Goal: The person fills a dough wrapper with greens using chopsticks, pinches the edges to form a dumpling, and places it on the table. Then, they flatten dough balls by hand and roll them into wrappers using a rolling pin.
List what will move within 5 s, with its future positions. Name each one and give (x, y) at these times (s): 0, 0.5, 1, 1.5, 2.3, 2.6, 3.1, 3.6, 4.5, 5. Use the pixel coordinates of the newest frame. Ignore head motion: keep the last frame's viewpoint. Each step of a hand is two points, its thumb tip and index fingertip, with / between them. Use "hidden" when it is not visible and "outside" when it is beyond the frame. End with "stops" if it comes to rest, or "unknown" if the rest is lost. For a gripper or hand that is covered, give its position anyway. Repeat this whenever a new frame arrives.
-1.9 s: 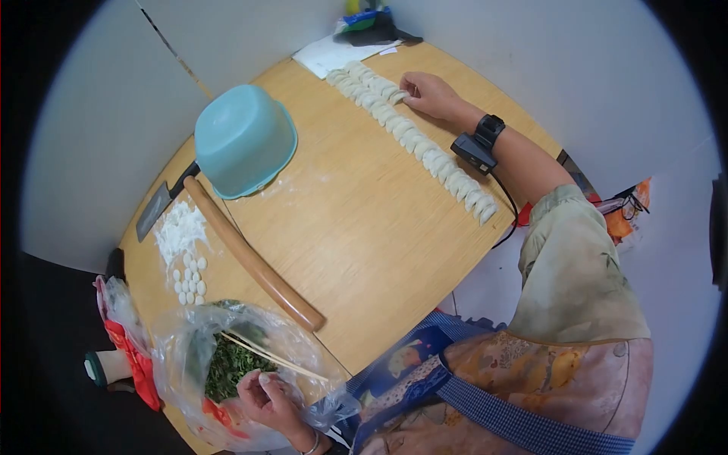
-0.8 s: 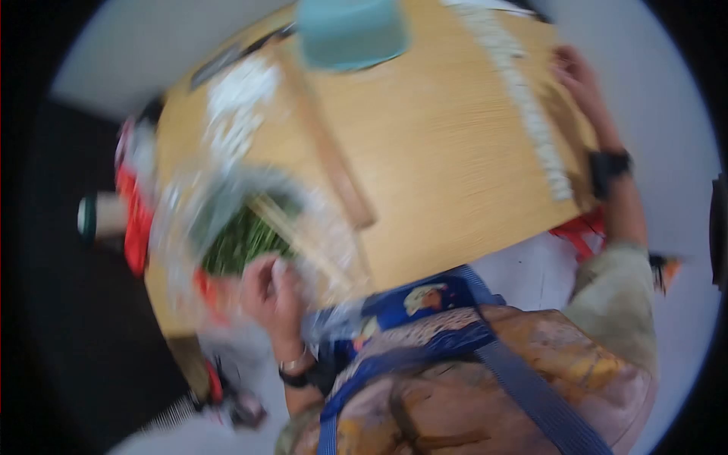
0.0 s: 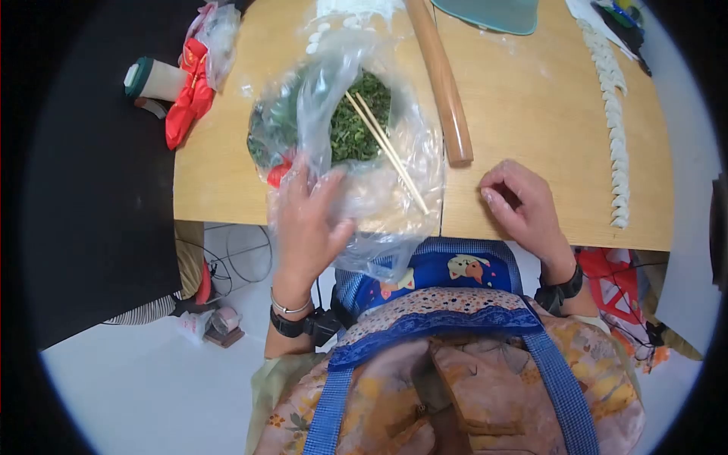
wooden rolling pin: (441, 77) (441, 77) (441, 77) (440, 54) (433, 42) (417, 40) (401, 38) (411, 40) (382, 49) (422, 115)
plastic bag of chopped greens: (344, 142) (235, 146) (206, 142) (203, 150) stops
pair of wooden chopsticks: (387, 151) (247, 173) (206, 184) (222, 178) stops
left hand: (348, 220)/(336, 163) (215, 171)/(212, 167) (178, 153)/(190, 141) (159, 184)/(156, 173) (375, 50)/(373, 19) (361, 75)/(358, 37) (379, 70)/(391, 41) (370, 105)/(375, 71) (215, 63)/(213, 51) (339, 75)/(345, 66)
right hand: (489, 195)/(490, 189) (486, 195)/(488, 190) (487, 190)/(489, 185) (448, 157)/(459, 123) (450, 101)/(465, 80) (446, 100)/(457, 79) (441, 100)/(450, 73) (443, 98)/(444, 71) (493, 68)/(483, 52) (495, 85)/(479, 83)

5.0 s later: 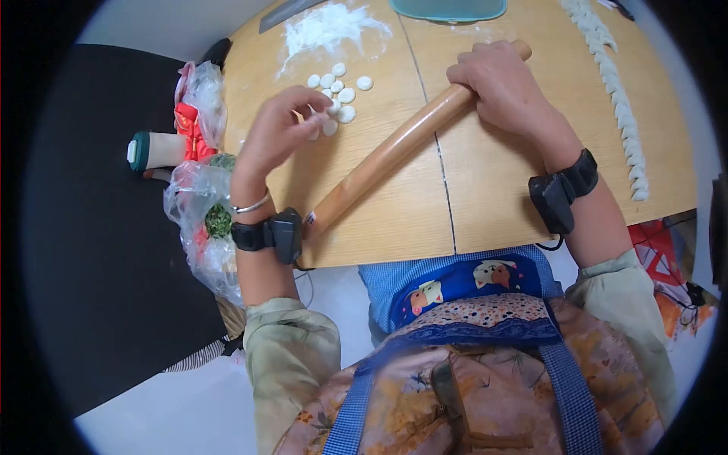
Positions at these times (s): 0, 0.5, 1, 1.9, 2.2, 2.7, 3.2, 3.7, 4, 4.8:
wooden rolling pin: (419, 129) (414, 148) (416, 164) (419, 153) (425, 165) (422, 172) (423, 168) (416, 152) (420, 166) (418, 153)
white dough piece: (330, 126) (350, 132) (355, 148) (372, 159) (374, 176) (378, 176) (371, 182) (368, 163) (369, 179) (373, 165)
left hand: (321, 116)/(324, 105) (346, 134)/(344, 118) (359, 144)/(355, 134) (373, 163)/(375, 161) (372, 175)/(371, 166) (376, 174)/(372, 170) (370, 175)/(369, 168) (368, 161)/(364, 159) (369, 173)/(366, 169) (371, 168)/(366, 165)
right hand: (478, 84)/(461, 86) (400, 176)/(385, 160) (409, 192)/(398, 164) (374, 132)/(378, 124) (390, 148)/(396, 140) (391, 157)/(397, 149) (389, 153)/(395, 141) (378, 140)/(387, 131) (392, 157)/(399, 149) (375, 134)/(385, 129)

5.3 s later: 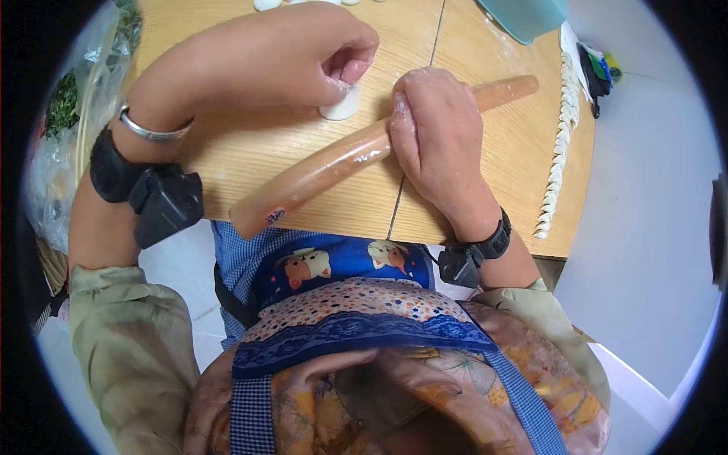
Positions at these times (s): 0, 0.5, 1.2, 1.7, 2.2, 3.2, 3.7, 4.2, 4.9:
wooden rolling pin: (390, 134) (382, 101) (385, 119) (385, 118) (389, 119) (394, 132) (388, 118) (394, 125) (396, 133)
white dough piece: (339, 105) (347, 85) (338, 101) (342, 98) (336, 101) (335, 117) (340, 107) (335, 106) (340, 101)
left hand: (336, 91)/(335, 83) (349, 74)/(333, 70) (338, 96)/(321, 92) (347, 86)/(337, 78) (343, 78)/(323, 75) (338, 93)/(333, 89) (350, 88)/(332, 84) (351, 86)/(333, 88) (341, 86)/(333, 78)
right hand: (391, 107)/(403, 101) (374, 52)/(391, 59) (386, 84)/(400, 85) (383, 86)/(395, 83) (386, 80)/(401, 82) (390, 96)/(404, 97) (381, 71)/(397, 75) (389, 92)/(401, 88) (395, 107)/(407, 104)

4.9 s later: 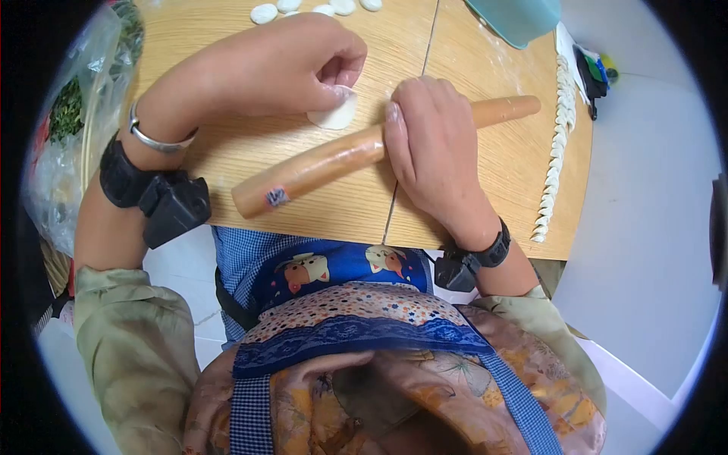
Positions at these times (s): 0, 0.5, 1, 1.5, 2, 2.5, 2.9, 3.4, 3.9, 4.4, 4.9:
wooden rolling pin: (389, 140) (384, 107) (395, 143) (383, 110) (393, 142) (384, 108) (388, 129) (388, 131) (383, 108) (392, 137) (384, 111)
white dough piece: (334, 110) (345, 92) (344, 104) (336, 99) (340, 106) (347, 91) (336, 113) (335, 111) (350, 91) (338, 116) (345, 93)
left hand: (335, 96)/(327, 88) (347, 89)/(331, 89) (336, 94)/(335, 87) (350, 80)/(333, 88) (332, 87)/(331, 82) (350, 87)/(334, 89) (339, 91)/(336, 88) (348, 88)/(338, 89) (355, 82)/(337, 82) (328, 99)/(320, 93) (347, 88)/(339, 80)
right hand: (388, 115)/(400, 112) (368, 58)/(379, 62) (386, 119)/(400, 117) (368, 64)/(382, 64) (389, 119)/(401, 113) (371, 62)/(381, 57) (378, 100)/(395, 90) (380, 100)/(395, 92) (376, 59)/(390, 57) (378, 115)/(395, 105) (363, 67)/(383, 62)

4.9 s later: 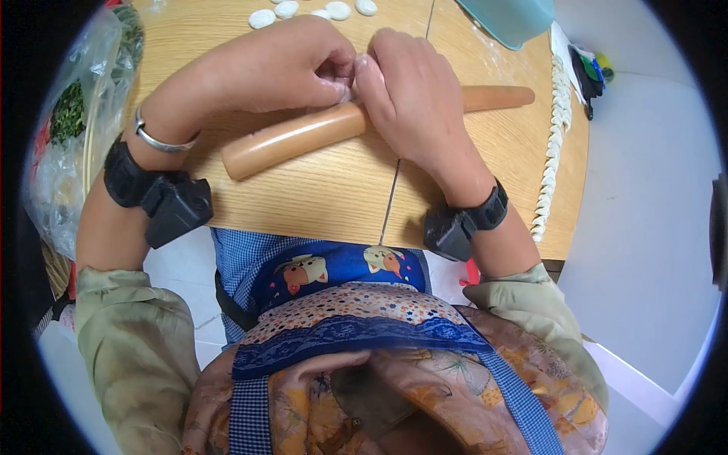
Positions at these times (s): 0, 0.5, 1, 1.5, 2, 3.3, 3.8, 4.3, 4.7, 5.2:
wooden rolling pin: (380, 114) (394, 155) (392, 152) (381, 108) (399, 151) (388, 129) (397, 150) (382, 108) (394, 146) (398, 148)
white dough piece: (341, 97) (336, 118) (335, 117) (337, 95) (334, 117) (341, 112) (337, 122) (339, 92) (335, 118) (348, 114)
left hand: (343, 91)/(336, 84) (331, 97)/(324, 90) (327, 93)/(326, 86) (324, 87)/(323, 80) (341, 103)/(339, 90) (339, 103)/(327, 95) (340, 104)/(335, 104) (331, 91)/(320, 89) (335, 91)/(329, 85) (337, 106)/(341, 94)
right hand: (359, 71)/(378, 66) (377, 151)/(399, 135) (380, 138)/(397, 127) (364, 59)/(378, 51) (385, 133)/(398, 122) (376, 94)/(390, 85) (386, 136)/(400, 124) (365, 60)/(374, 52) (384, 135)/(400, 122) (386, 137)/(400, 125)

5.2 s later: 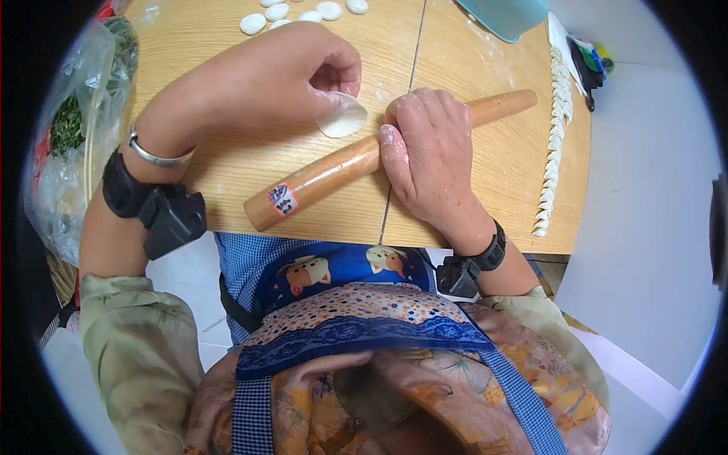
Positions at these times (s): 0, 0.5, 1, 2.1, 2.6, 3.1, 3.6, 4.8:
wooden rolling pin: (394, 147) (391, 138) (376, 97) (389, 135) (380, 118) (384, 128) (390, 140) (392, 140)
white dough piece: (341, 115) (324, 112) (322, 88) (319, 112) (319, 108) (320, 113) (328, 117) (312, 114)
left hand: (330, 107)/(334, 95) (343, 82)/(328, 85) (350, 54)/(319, 64) (317, 107)/(327, 97) (344, 67)/(323, 69) (321, 94)/(316, 82) (342, 99)/(333, 95) (317, 95)/(314, 86)
right hand: (380, 136)/(394, 123) (376, 120)/(392, 112) (357, 46)/(370, 44) (379, 118)/(392, 108) (364, 73)/(377, 68) (374, 108)/(387, 95) (382, 123)/(393, 111) (378, 133)/(395, 118)

